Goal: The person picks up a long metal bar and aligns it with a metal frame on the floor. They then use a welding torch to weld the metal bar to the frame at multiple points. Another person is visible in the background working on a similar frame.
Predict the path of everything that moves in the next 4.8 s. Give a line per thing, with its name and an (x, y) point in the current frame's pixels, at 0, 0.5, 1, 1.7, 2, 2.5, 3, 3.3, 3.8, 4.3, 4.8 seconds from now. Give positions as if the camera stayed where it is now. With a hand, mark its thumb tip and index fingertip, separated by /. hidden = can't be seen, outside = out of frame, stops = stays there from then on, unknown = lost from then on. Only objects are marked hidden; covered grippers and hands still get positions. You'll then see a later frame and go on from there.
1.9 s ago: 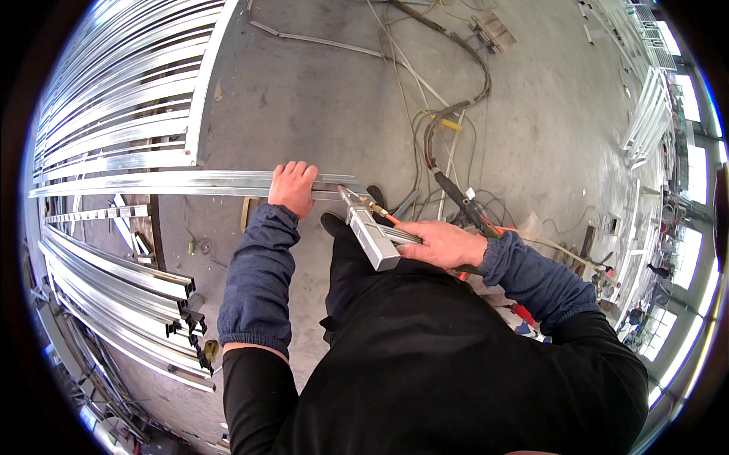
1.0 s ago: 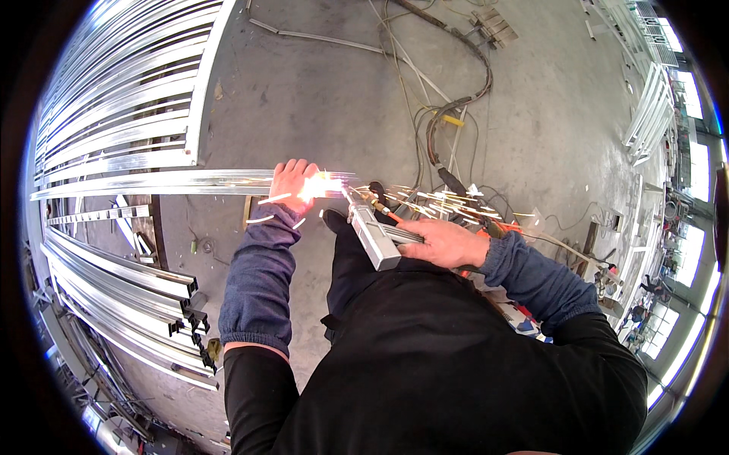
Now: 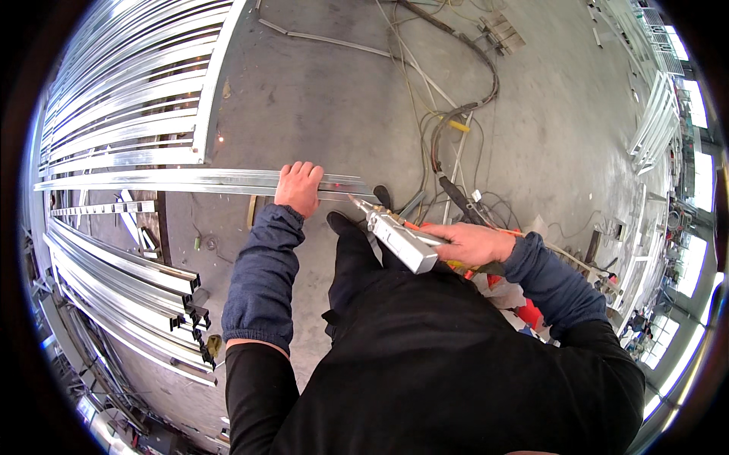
silver welding gun with yellow handle: (415, 238) (424, 185) (419, 164) (419, 163) (421, 169) (421, 173) (434, 164) (438, 107) (287, 50) (162, 123) (143, 160)
long galvanized metal bar: (164, 180) (169, 167) (178, 160) (175, 162) (175, 160) (175, 158) (152, 164) (119, 180) (88, 191) (82, 190) (79, 189)
left hand: (315, 193)/(317, 177) (316, 192)/(319, 178) (315, 189)/(320, 179) (316, 191)/(320, 179) (315, 191)/(319, 179) (315, 190)/(318, 177) (316, 190)/(318, 180) (315, 189)/(317, 179) (192, 188)/(189, 166) (190, 193)/(177, 169) (191, 196)/(184, 171)
right hand: (432, 253)/(417, 233) (436, 185)/(428, 195) (429, 161)/(423, 180) (430, 160)/(426, 179) (433, 166)/(432, 181) (432, 168)/(431, 182) (449, 160)/(450, 175) (462, 104)/(441, 123) (293, 45)/(288, 69) (163, 119)/(168, 133) (143, 155)/(150, 167)

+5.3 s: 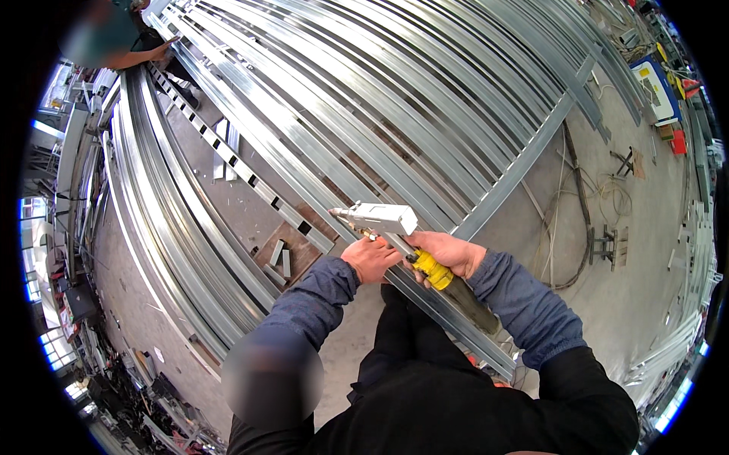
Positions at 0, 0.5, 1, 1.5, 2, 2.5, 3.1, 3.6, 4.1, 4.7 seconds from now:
silver welding gun with yellow handle: (394, 235) (393, 237) (396, 240) (440, 246) (514, 255) (500, 264) (497, 261) (493, 258) (491, 258) (387, 301)
long galvanized metal bar: (256, 148) (261, 144) (268, 140) (275, 158) (260, 144) stops
short metal tube offcut: (286, 263) (286, 263) (286, 263) (286, 263) (282, 251) (311, 196) (310, 189) (311, 192) (313, 193) (289, 249)
left hand: (385, 280)/(396, 255) (387, 280)/(393, 258) (381, 280)/(392, 256) (380, 275)/(398, 250) (291, 260)/(279, 253) (306, 202)/(313, 192) (301, 194)/(314, 184) (300, 194)/(314, 185) (304, 197)/(309, 189) (306, 258)/(306, 242)
right hand: (406, 234)/(400, 253) (404, 237)/(400, 254) (404, 238)/(400, 255) (455, 250)/(440, 261) (524, 272)/(502, 260) (503, 277)/(490, 262) (499, 277)/(490, 263) (501, 269)/(484, 253) (499, 269)/(480, 259) (398, 324)/(396, 290)

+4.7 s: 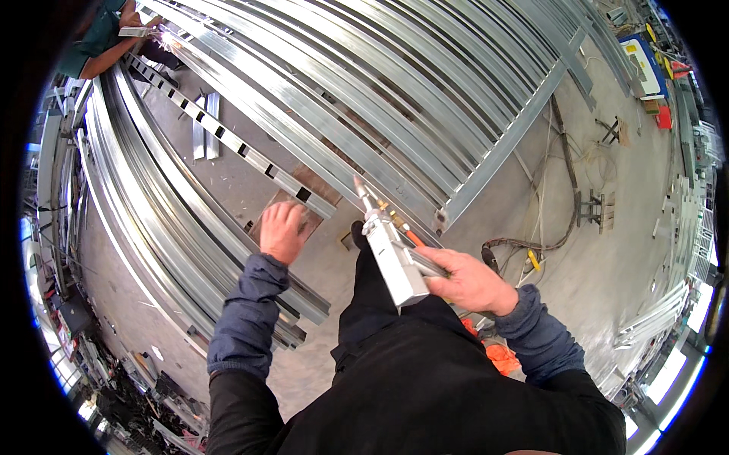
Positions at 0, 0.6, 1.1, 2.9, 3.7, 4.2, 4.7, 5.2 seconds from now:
silver welding gun with yellow handle: (408, 262) (353, 249) (354, 242) (361, 236) (412, 251) (442, 272) (488, 244) outside
long galvanized metal bar: (260, 109) (243, 116) (237, 117) (233, 113) (227, 105) (230, 105) (228, 105) (212, 75)
short metal tube offcut: (289, 218) (279, 231) (279, 231) (279, 231) (279, 231) (279, 231) (279, 231) hidden
left hand: (307, 226)/(306, 210) (402, 222)/(403, 213) (400, 221)/(394, 214) (368, 203)/(371, 205) (406, 218)/(409, 214) (397, 212)/(400, 204) (327, 168)/(301, 151) (278, 98)/(254, 120)
right hand: (424, 284)/(415, 250) (363, 274)/(373, 244) (360, 264)/(369, 237) (366, 260)/(368, 239) (427, 280)/(421, 250) (454, 302)/(452, 265) (506, 273)/(482, 242) outside/(266, 35)

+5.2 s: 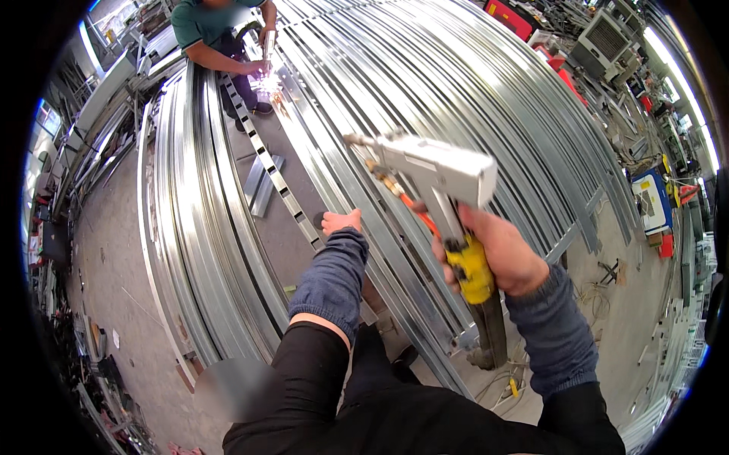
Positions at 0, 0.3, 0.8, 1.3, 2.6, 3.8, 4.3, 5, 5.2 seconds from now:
silver welding gun with yellow handle: (439, 199) (382, 162) (363, 177) (361, 177) (356, 182) (357, 186) (380, 178) (303, 210) (306, 207)
right hand: (458, 209)/(431, 228) (395, 155)/(371, 174) (372, 171)/(356, 188) (370, 173)/(357, 189) (363, 177)/(351, 195) (366, 183)/(361, 205) (392, 191)/(369, 200) (303, 226)/(313, 214) (306, 224)/(316, 211)

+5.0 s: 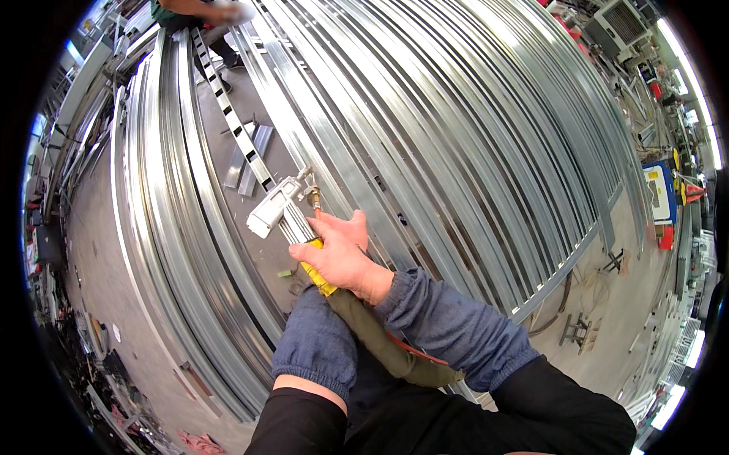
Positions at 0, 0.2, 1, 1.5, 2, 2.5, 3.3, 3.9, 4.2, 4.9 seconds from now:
silver welding gun with yellow handle: (292, 223) (295, 219) (292, 221) (293, 221) (295, 221) (298, 221) (298, 223) (299, 225) (307, 251) (490, 193)
right hand: (293, 249)/(305, 223) (296, 246)/(308, 220) (294, 244)/(301, 222) (295, 243)/(299, 224) (297, 244)/(299, 225) (299, 243)/(300, 229) (301, 245)/(304, 237) (302, 246)/(308, 226) (326, 274)/(332, 223) (492, 217)/(501, 185)

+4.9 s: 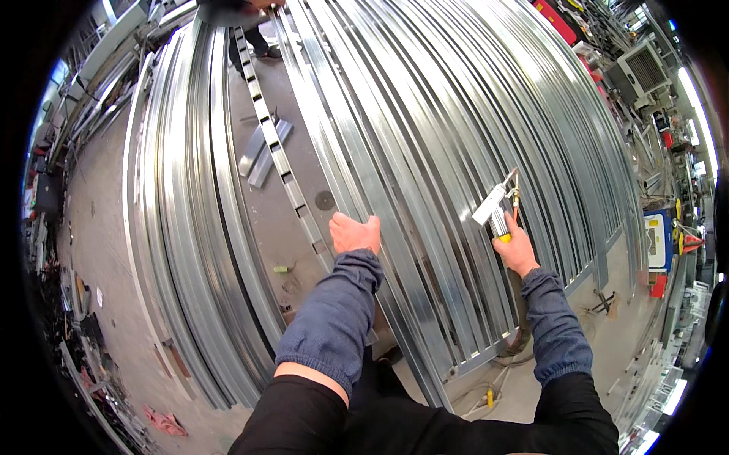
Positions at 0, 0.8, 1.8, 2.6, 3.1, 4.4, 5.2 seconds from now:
long galvanized metal bar: (319, 132) (317, 120) stops
right hand: (497, 241)/(509, 213) (487, 247)/(507, 218) (441, 259)/(451, 239) stops

